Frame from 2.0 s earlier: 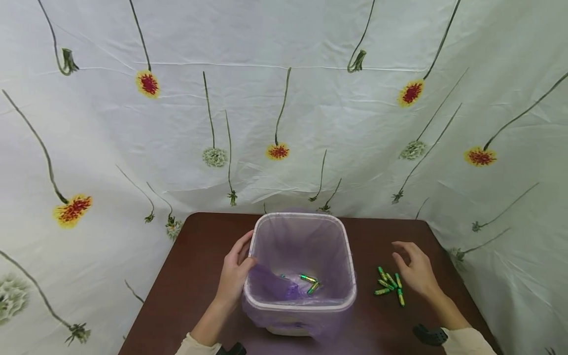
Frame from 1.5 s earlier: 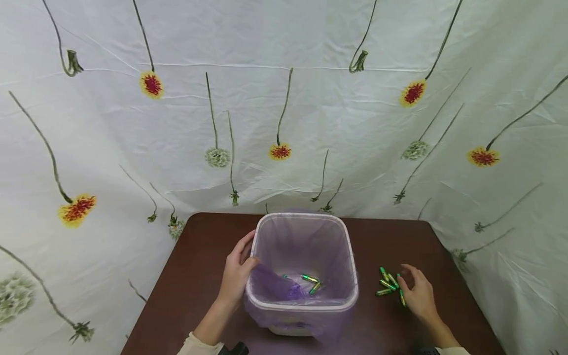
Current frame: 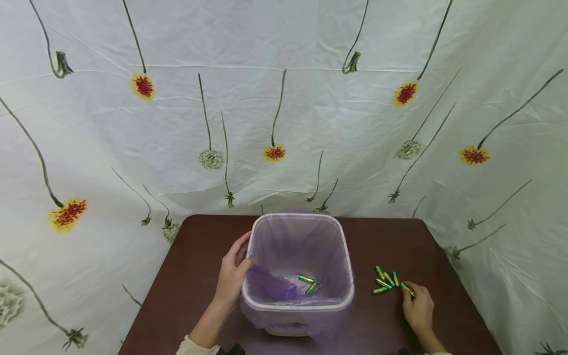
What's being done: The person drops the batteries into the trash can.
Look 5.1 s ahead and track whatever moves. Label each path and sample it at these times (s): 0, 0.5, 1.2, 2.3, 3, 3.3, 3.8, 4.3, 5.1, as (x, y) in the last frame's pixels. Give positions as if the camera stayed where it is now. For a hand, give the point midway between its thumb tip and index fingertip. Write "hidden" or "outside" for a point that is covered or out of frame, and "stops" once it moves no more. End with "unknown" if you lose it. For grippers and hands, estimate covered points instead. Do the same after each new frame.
green and gold battery: (407, 290) (404, 278) (386, 247) (333, 222) (307, 222) (299, 264) (291, 285) stops
right hand: (392, 284) (387, 274) (369, 245) (316, 223) (290, 225) (290, 220) (300, 221) (318, 221) (354, 232)

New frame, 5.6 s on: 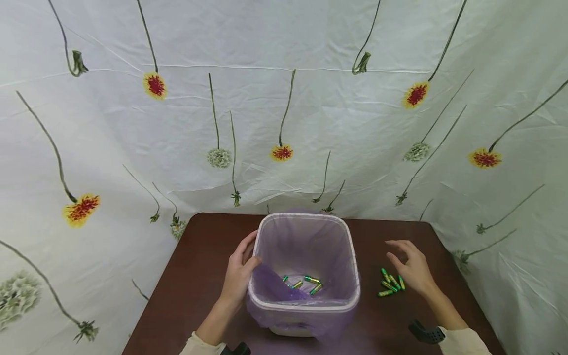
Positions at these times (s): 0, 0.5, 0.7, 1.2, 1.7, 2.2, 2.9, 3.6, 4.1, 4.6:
green and gold battery: (386, 293) (386, 293) (386, 293) (386, 293) (386, 296) (390, 290) (392, 274) (387, 250) (376, 232) (359, 223)
right hand: (374, 248) (376, 265) (374, 272) (374, 288) (373, 297) (377, 289) (380, 273) (374, 250) (364, 232) (346, 224)

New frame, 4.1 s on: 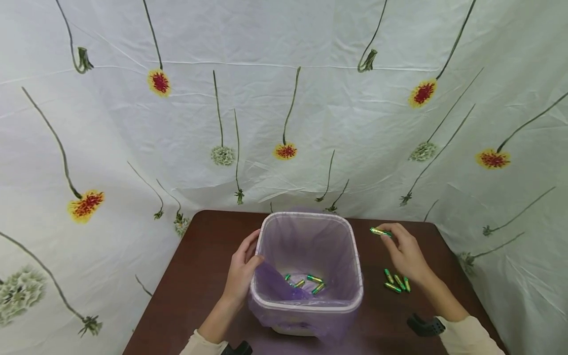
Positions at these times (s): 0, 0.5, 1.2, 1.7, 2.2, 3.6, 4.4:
green and gold battery: (380, 233) (363, 224) (331, 223) (318, 276) (305, 291) stops
right hand: (368, 233) (350, 224) (318, 224) (312, 220) (321, 221) (355, 224) (376, 233)

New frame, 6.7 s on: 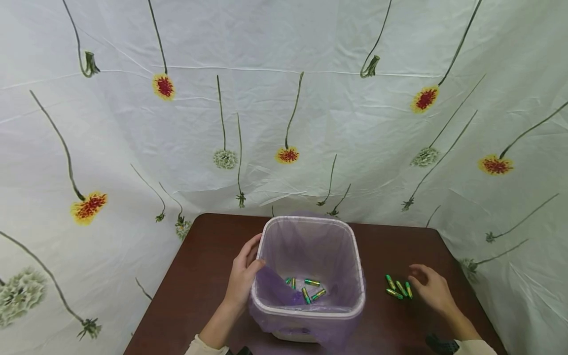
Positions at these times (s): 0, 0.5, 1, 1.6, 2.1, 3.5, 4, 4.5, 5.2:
green and gold battery: (409, 290) (409, 290) (408, 289) (412, 290) (413, 289) (413, 275) (407, 270) (399, 262) (390, 245)
right hand: (397, 272) (398, 279) (400, 286) (401, 289) (403, 288) (401, 276) (395, 269) (387, 262) (378, 246)

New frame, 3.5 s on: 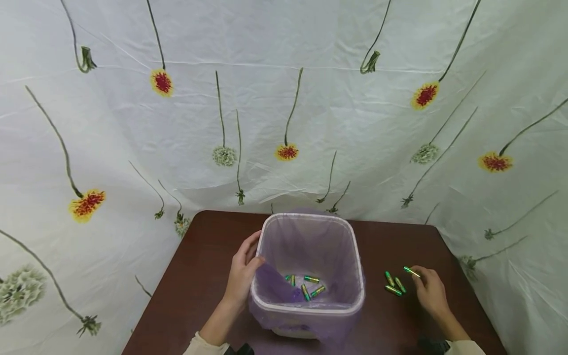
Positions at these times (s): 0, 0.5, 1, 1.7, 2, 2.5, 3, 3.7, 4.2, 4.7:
green and gold battery: (412, 272) (406, 267) (399, 259) (389, 242) (382, 235) (364, 226) (337, 220) (308, 223) (301, 288) (301, 288)
right hand: (400, 273) (394, 266) (386, 259) (377, 244) (369, 236) (352, 227) (326, 222) (302, 211) (307, 209) (319, 211)

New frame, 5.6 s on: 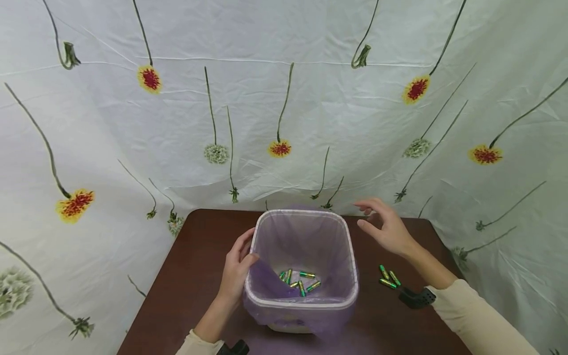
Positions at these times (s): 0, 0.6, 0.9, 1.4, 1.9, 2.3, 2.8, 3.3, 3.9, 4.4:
green and gold battery: (395, 278) (395, 278) (395, 278) (395, 278) (395, 278) (395, 278) (401, 276) (410, 271) (408, 263) (402, 251)
right hand: (344, 213) (361, 225) (370, 230) (383, 252) (393, 275) (388, 279) (393, 279) (402, 273) (401, 265) (394, 252)

